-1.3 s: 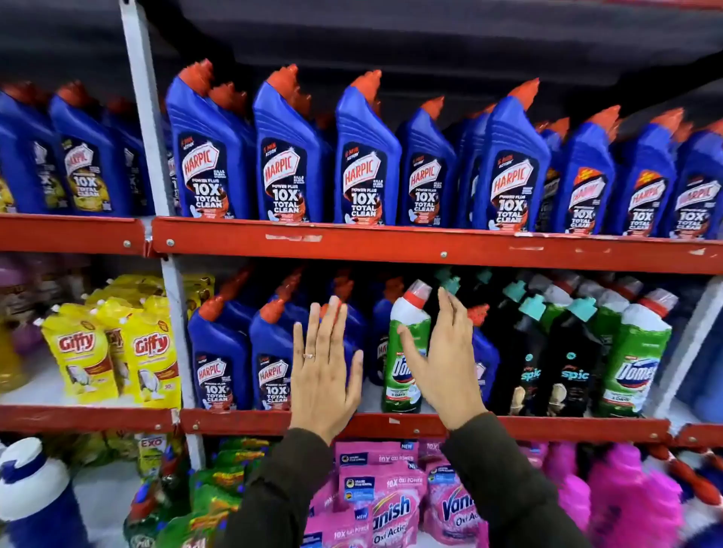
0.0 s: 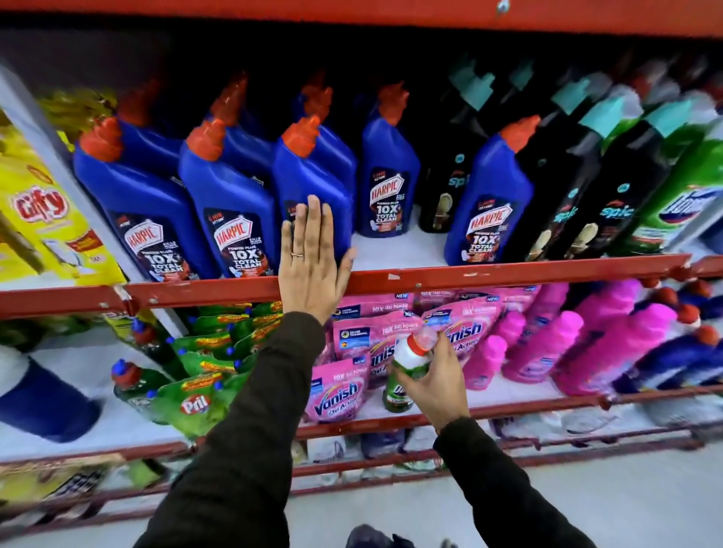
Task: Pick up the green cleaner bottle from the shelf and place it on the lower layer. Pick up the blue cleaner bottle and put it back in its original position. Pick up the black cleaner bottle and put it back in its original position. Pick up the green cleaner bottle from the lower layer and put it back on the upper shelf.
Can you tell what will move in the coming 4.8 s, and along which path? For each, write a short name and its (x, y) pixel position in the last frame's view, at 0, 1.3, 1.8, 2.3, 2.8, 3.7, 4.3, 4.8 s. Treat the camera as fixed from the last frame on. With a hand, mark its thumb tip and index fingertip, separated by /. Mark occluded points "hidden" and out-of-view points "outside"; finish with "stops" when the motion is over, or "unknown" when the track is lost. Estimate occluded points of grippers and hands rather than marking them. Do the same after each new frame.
green Domex cleaner bottle: (407, 373) (412, 377) (412, 377) (412, 377) (412, 377) (410, 375) (631, 233) (645, 188)
blue Harpic cleaner bottle: (491, 203) (398, 205) (408, 207) stops
black Spic cleaner bottle: (613, 192) (613, 192) (613, 192) (611, 191) (532, 191) (480, 196) stops
right hand: (388, 368)/(421, 341) (377, 181)/(421, 164) (562, 125)/(592, 104) (629, 131)/(666, 140) (551, 110)/(587, 120) (383, 362)/(429, 333) (613, 185)/(671, 174) (630, 144)/(709, 114)

